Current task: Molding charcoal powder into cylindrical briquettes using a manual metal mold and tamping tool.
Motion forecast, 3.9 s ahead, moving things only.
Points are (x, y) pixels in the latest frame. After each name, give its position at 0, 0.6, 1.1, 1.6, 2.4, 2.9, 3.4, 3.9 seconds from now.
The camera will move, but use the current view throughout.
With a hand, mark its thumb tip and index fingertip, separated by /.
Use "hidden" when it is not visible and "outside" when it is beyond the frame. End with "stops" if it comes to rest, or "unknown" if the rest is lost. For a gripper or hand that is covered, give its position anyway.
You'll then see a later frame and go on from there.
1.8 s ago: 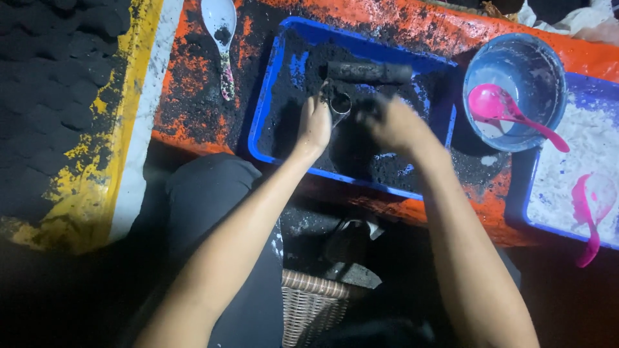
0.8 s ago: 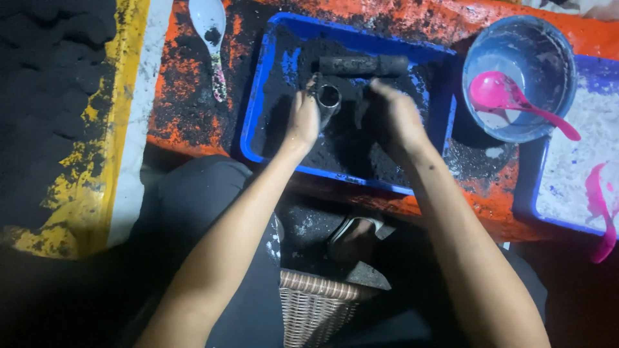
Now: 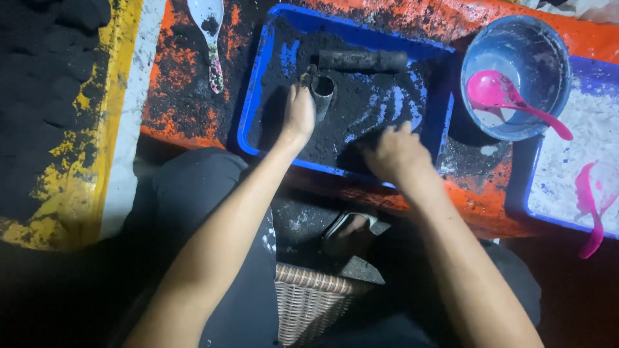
left hand: (306, 74)/(319, 79) (304, 79)/(313, 76) (304, 76)/(317, 80) (305, 73)/(316, 81) (304, 66)/(323, 82) (306, 81)/(314, 87) stops
right hand: (370, 155)/(385, 141) (310, 156)/(316, 147) (362, 47)/(350, 49) (360, 103)/(358, 64) (321, 154)/(323, 149) (357, 45)/(341, 45) (362, 142)/(366, 110) (307, 158)/(310, 139)

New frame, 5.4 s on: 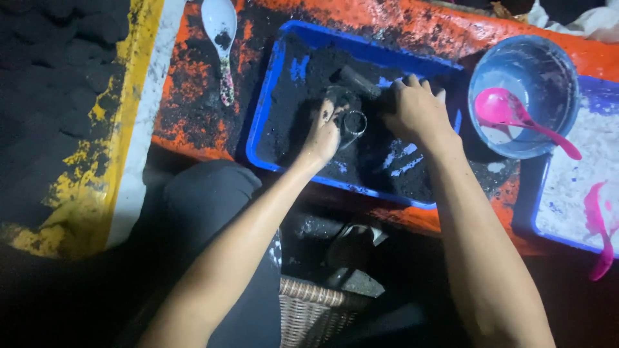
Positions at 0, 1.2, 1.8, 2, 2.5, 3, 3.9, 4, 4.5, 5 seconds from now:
metal tube mold: (350, 127) (354, 129) (355, 131) (350, 135) (342, 144) (337, 137) stops
black tamping rod: (377, 93) (433, 81) (452, 108) (410, 118) (380, 128) (351, 124) (351, 129) (354, 131) (358, 132) (353, 128)
left hand: (341, 105)/(348, 103) (357, 154)/(360, 100) (353, 154)/(356, 122) (351, 159)/(354, 125) (352, 159)/(352, 133) (348, 154)/(350, 132) (343, 154)/(350, 137) (345, 155)/(350, 140) (351, 152)/(344, 150) (354, 151)/(346, 150)
right hand: (390, 121)/(397, 86) (446, 85)/(460, 83) (466, 135)/(479, 87) (438, 141)/(444, 103) (388, 121)/(442, 140) (372, 125)/(382, 129) (367, 129)/(344, 119) (367, 129)/(348, 116) (379, 138)/(376, 127) (375, 135)/(370, 126)

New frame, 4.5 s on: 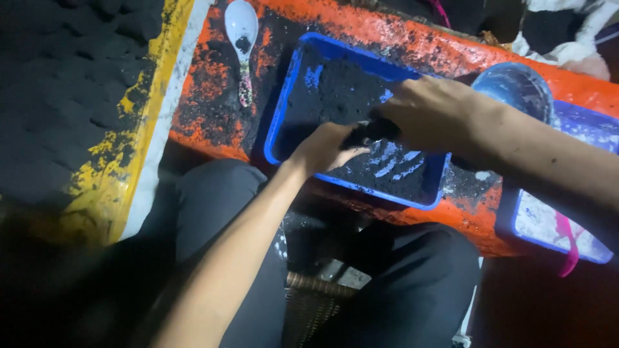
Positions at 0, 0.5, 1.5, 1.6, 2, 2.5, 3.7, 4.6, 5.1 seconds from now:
metal tube mold: (356, 138) (356, 136) (389, 119) (371, 130) (365, 134) (352, 139) (358, 144) (365, 145) (366, 139)
black tamping rod: (383, 130) (381, 126) (400, 180) (377, 187) (367, 190) (358, 190) (359, 190) (359, 185) (364, 184)
cylindrical charcoal briquette: hidden hidden hidden hidden hidden hidden (360, 104) (370, 98) (372, 90)
left hand: (368, 149)/(360, 146) (370, 148)/(362, 147) (369, 100)/(349, 89) (368, 99)/(346, 93) (377, 102)/(351, 98) (371, 127)/(358, 133) (379, 135)/(363, 141) (386, 138)/(371, 148) (406, 127)/(353, 123)
right hand: (401, 136)/(398, 126) (400, 133)/(393, 125) (403, 189)/(421, 176) (380, 202)/(390, 186) (357, 202)/(376, 187) (348, 206)/(357, 202) (352, 201)/(347, 209) (352, 186)/(344, 193) (354, 180)/(348, 182)

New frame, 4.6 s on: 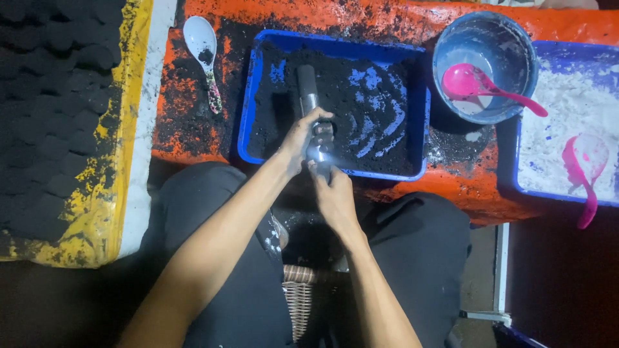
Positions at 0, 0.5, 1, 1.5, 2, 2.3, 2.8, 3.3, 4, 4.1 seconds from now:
metal tube mold: (313, 127) (312, 120) (319, 127) (322, 157) (321, 158) (320, 158) (323, 158) (307, 121) (337, 92) (337, 92)
black tamping rod: (322, 168) (320, 165) (305, 179) (281, 183) (274, 183) (272, 183) (273, 184) (280, 162) (337, 132) (337, 132)
cylindrical charcoal briquette: (307, 80) (308, 72) (332, 77) (367, 127) (369, 123) (367, 123) (374, 120) (391, 111) (349, 104) (342, 101)
left hand: (332, 116)/(321, 128) (340, 99)/(307, 110) (345, 120)/(338, 123) (354, 161)/(339, 161) (347, 166)/(333, 161) (347, 166)/(335, 162) (346, 168)/(334, 161) (347, 113)/(322, 116) (354, 126)/(341, 84) (356, 117)/(350, 89)
right hand: (315, 170)/(311, 179) (312, 163)/(309, 167) (353, 152)/(353, 150) (375, 97)/(378, 87) (357, 131)/(358, 115) (352, 133)/(353, 124) (357, 129)/(358, 124) (381, 99)/(373, 100) (361, 89)/(359, 87) (356, 87)/(355, 87)

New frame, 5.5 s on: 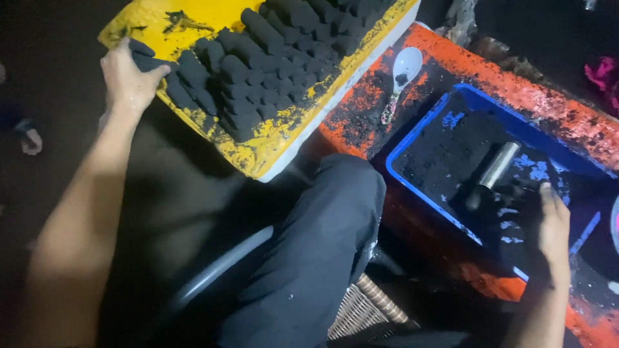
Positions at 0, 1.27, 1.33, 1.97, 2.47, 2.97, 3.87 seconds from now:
metal tube mold: (499, 164) (499, 164) (499, 164) (499, 164) (506, 159) (468, 147) (490, 167)
black tamping rod: (479, 195) (479, 195) (479, 195) (479, 195) (475, 190) (470, 185) (566, 197)
cylindrical charcoal briquette: (148, 62) (195, 87) (196, 86) hidden hidden hidden hidden
left hand: (168, 65)/(140, 41) (204, 97)/(187, 68) (203, 99)/(190, 71) unknown
right hand: (544, 182)/(518, 184) (527, 189)/(524, 192) (529, 189)/(526, 192) (538, 188)/(544, 184) (528, 179)/(558, 182) (514, 162)/(519, 167) outside

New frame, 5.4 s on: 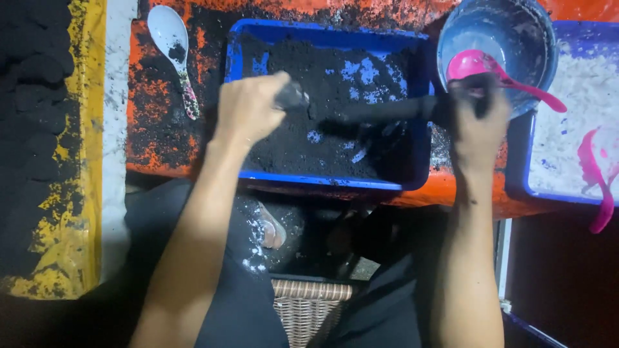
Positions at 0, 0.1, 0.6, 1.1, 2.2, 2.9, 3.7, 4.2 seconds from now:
metal tube mold: (288, 97) (271, 82) (240, 50) (232, 49) (263, 97) (315, 114) (281, 118) (280, 111)
black tamping rod: (401, 110) (423, 90) (373, 106) stops
left hand: (280, 97)/(288, 95) (286, 86)/(272, 83) (260, 53)/(259, 53) (253, 51)/(251, 55) (291, 101)/(273, 84) (315, 132)/(305, 96) (293, 137)/(286, 110) (296, 131)/(287, 115)
right hand: (457, 78)/(456, 85) (477, 78)/(486, 76) (312, 155)/(324, 96) (255, 171)/(248, 113) (337, 68)/(323, 77) (358, 44)/(336, 40) (292, 180)/(305, 147) (250, 178)/(254, 162)

